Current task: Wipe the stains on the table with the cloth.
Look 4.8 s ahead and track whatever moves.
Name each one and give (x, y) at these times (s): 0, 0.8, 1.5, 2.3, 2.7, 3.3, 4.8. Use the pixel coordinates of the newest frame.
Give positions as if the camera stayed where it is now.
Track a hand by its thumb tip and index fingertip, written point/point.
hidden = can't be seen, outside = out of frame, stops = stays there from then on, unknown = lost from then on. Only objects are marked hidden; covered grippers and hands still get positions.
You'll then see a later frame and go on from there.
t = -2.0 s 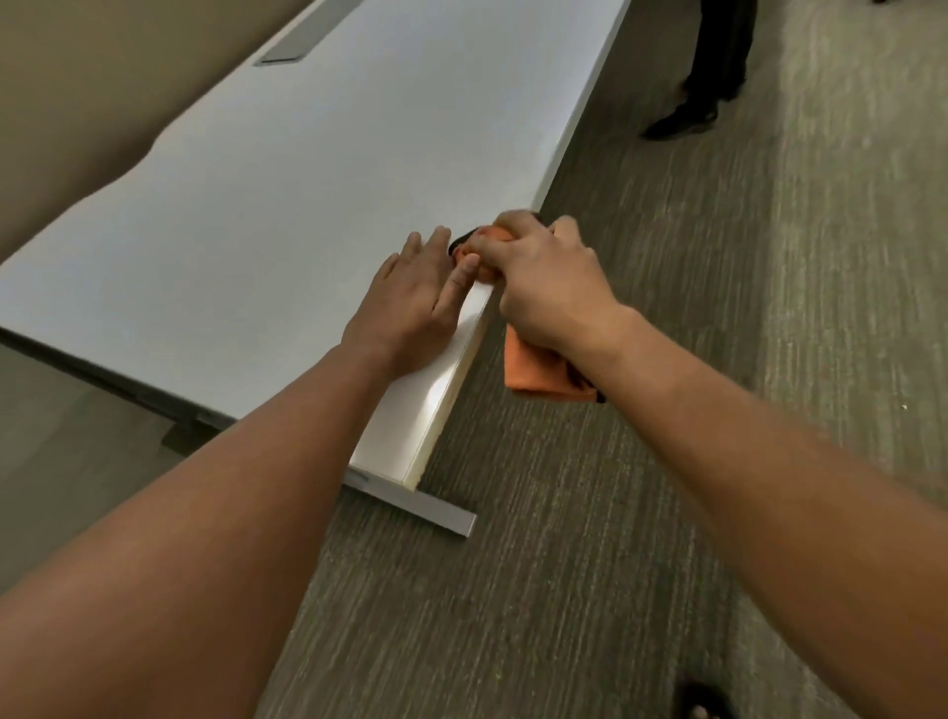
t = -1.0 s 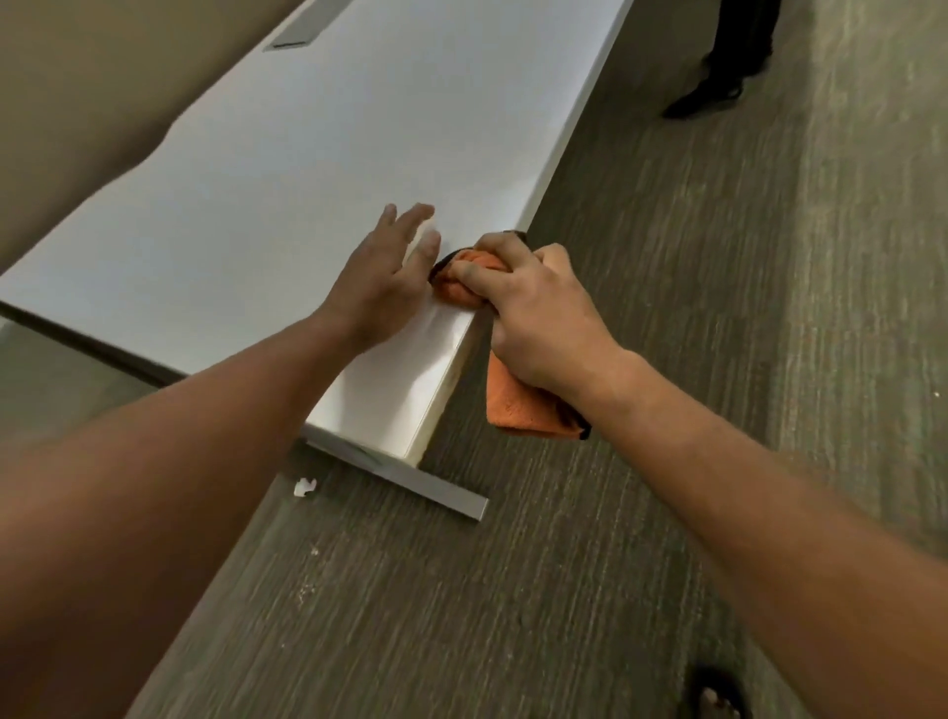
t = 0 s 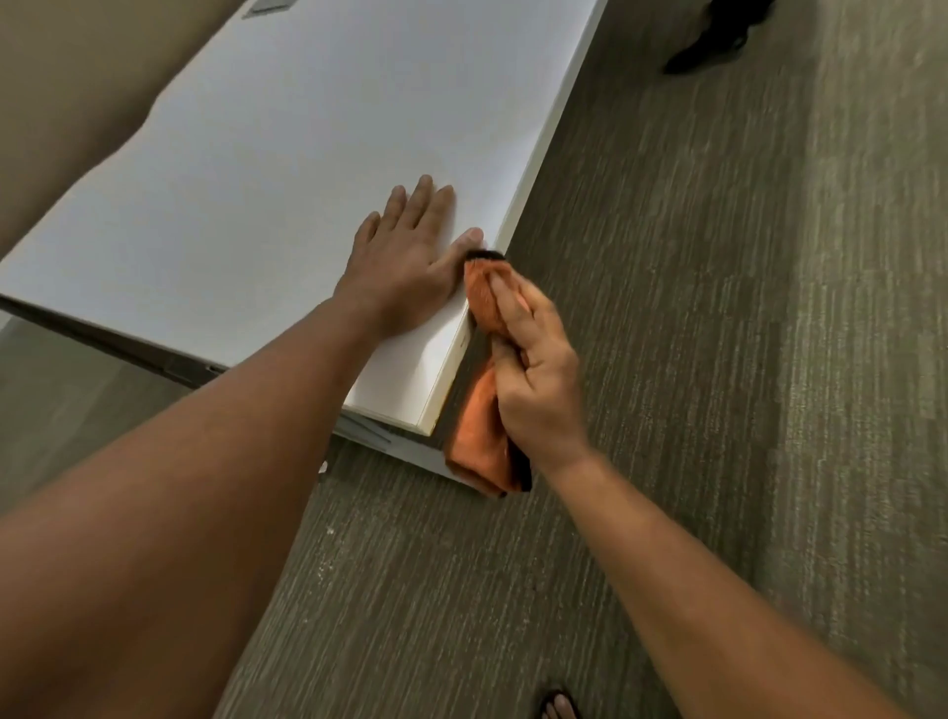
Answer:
orange cloth with black trim: (487, 385) (471, 392) (468, 403) (476, 401) (498, 369) (480, 461) (437, 425)
left hand: (472, 234)/(445, 183) (471, 233)/(444, 182) (473, 240)/(445, 185) (469, 231)/(445, 182) (471, 228)/(445, 181) (469, 217)/(442, 178) (373, 280)/(359, 230)
right hand: (497, 336)/(494, 270) (491, 361)/(492, 299) (490, 377)/(478, 310) (498, 365)/(497, 301) (514, 326)/(519, 264) (492, 414)/(485, 349) (481, 478)/(408, 433)

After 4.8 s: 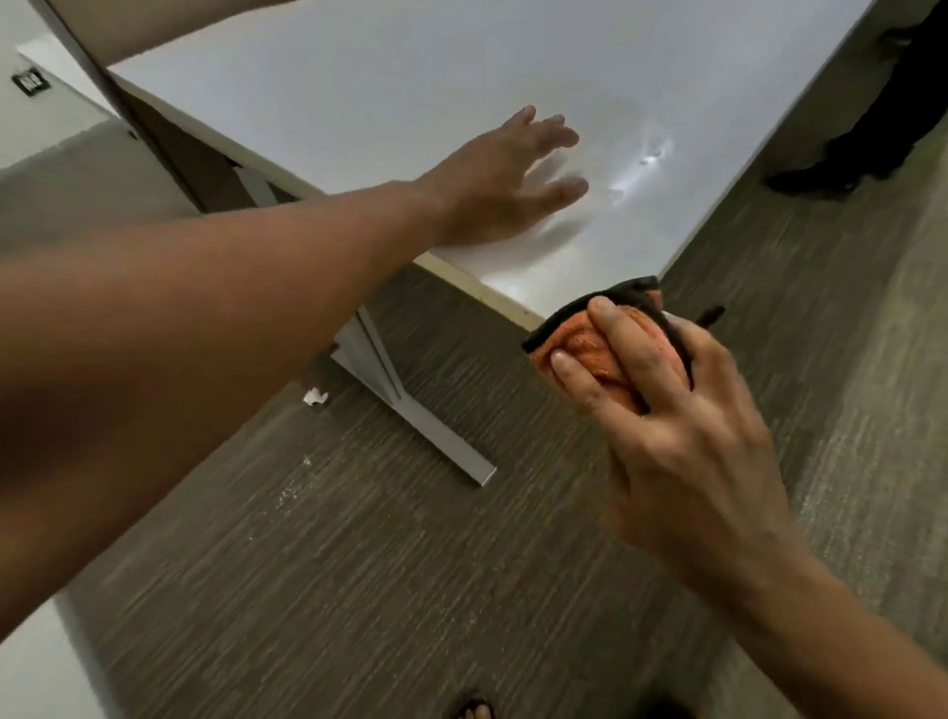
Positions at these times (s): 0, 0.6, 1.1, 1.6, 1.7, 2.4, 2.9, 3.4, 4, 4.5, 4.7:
orange cloth with black trim: (604, 353) (606, 314) (531, 258) (504, 245) (499, 241) (479, 225) (424, 191) (446, 309) (456, 311) (354, 179) (333, 166)
left hand: (583, 193)/(573, 145) (540, 176)/(517, 141) (522, 164)/(509, 149) (474, 150)/(459, 113) (476, 152)/(459, 113) (442, 112)/(430, 96) (416, 112)/(405, 84) (375, 79)/(368, 59) (342, 102)/(335, 81) (335, 96)/(331, 81) (333, 94)/(331, 80)
right hand: (619, 426)/(572, 347) (603, 409)/(559, 349) (534, 364)/(489, 299) (518, 326)/(480, 287) (507, 314)/(474, 284) (481, 335)/(438, 270) (407, 265)/(386, 229) (371, 236)/(338, 199) (381, 256)/(346, 213) (369, 247)/(353, 214) (336, 232)/(334, 203)

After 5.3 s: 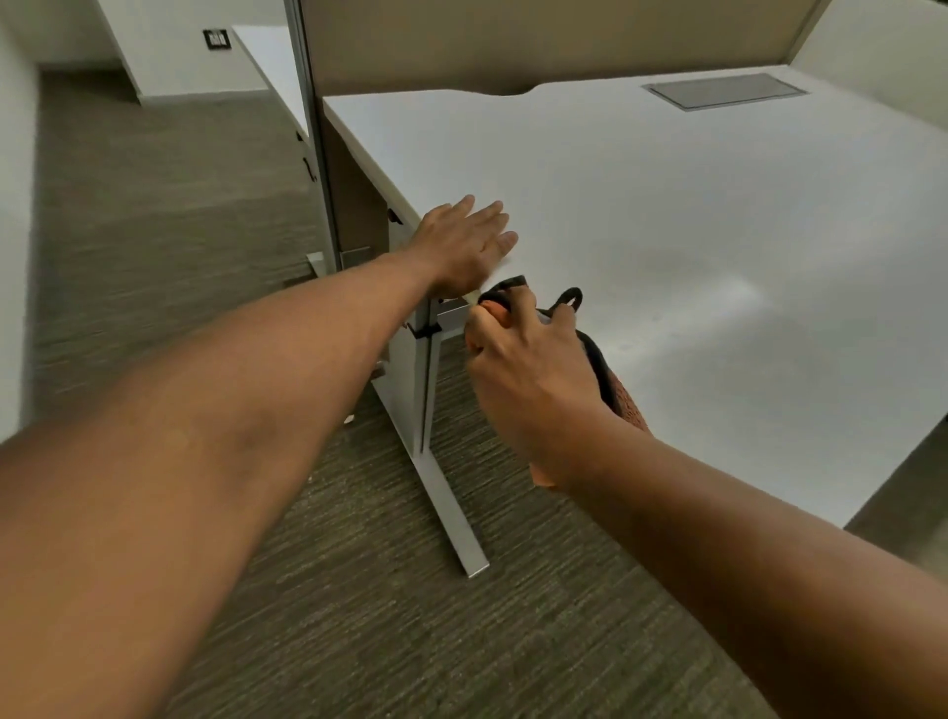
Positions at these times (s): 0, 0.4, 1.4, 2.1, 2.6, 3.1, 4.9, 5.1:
orange cloth with black trim: (501, 310) (564, 386) (531, 456) (581, 431) (798, 626) (693, 683) hidden (843, 661)
left hand: (509, 241)/(505, 214) (512, 239)/(505, 210) (503, 242)/(509, 215) (634, 293)/(604, 253) (674, 315)/(631, 285) (682, 334)/(647, 289) (677, 338)/(643, 292) (676, 339)/(638, 293)
right hand: (483, 379)/(483, 338) (560, 476)/(535, 418) (491, 375)/(484, 326) (589, 536)/(567, 441) (846, 564)/(866, 487) (670, 581)/(626, 493) unknown

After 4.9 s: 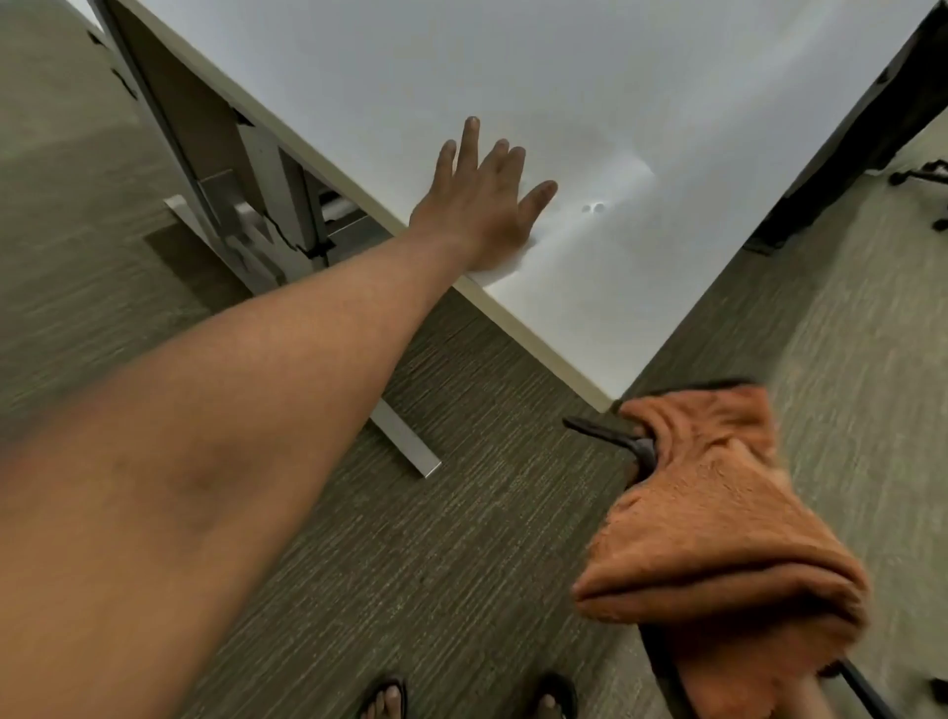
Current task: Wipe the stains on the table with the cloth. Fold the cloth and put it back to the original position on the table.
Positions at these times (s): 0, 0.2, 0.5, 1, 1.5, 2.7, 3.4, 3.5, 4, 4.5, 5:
orange cloth with black trim: hidden (668, 387) (593, 331) (590, 245) (590, 316) (526, 279) (701, 184) (720, 157) (706, 88) (538, 130) (531, 129)
left hand: (543, 185)/(511, 150) (542, 186)/(506, 151) (543, 183)/(506, 147) (539, 184)/(509, 145) (493, 137)/(438, 135) (396, 84)/(340, 83) (560, 151)/(489, 130) (587, 148)/(521, 124) (776, 150)/(700, 99) (495, 130)/(464, 148) (518, 161)/(496, 126)

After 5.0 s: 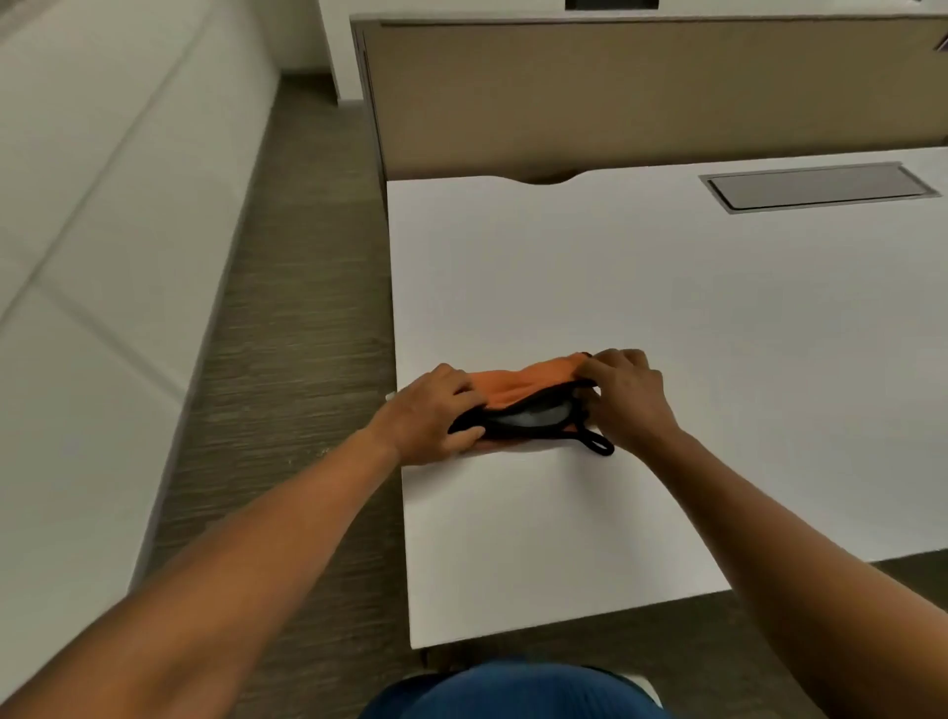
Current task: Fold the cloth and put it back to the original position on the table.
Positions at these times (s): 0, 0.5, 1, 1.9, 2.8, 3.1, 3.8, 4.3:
orange cloth with black trim: (521, 402) (516, 404) (519, 405) (535, 407) (499, 256) (483, 228) (462, 200) (463, 201)
left hand: (482, 427)/(488, 393) (440, 374)/(431, 393) (465, 387)/(436, 406) (494, 405)/(473, 417) (435, 238)/(427, 232) (421, 213)/(414, 217) (412, 202)/(404, 191) (459, 224)/(439, 194)
right hand: (588, 388)/(577, 376) (582, 382)/(586, 402) (569, 413)/(582, 418) (580, 400)/(594, 408) (546, 253)/(538, 241) (530, 229)/(527, 220) (516, 196)/(508, 181) (485, 220)/(494, 199)

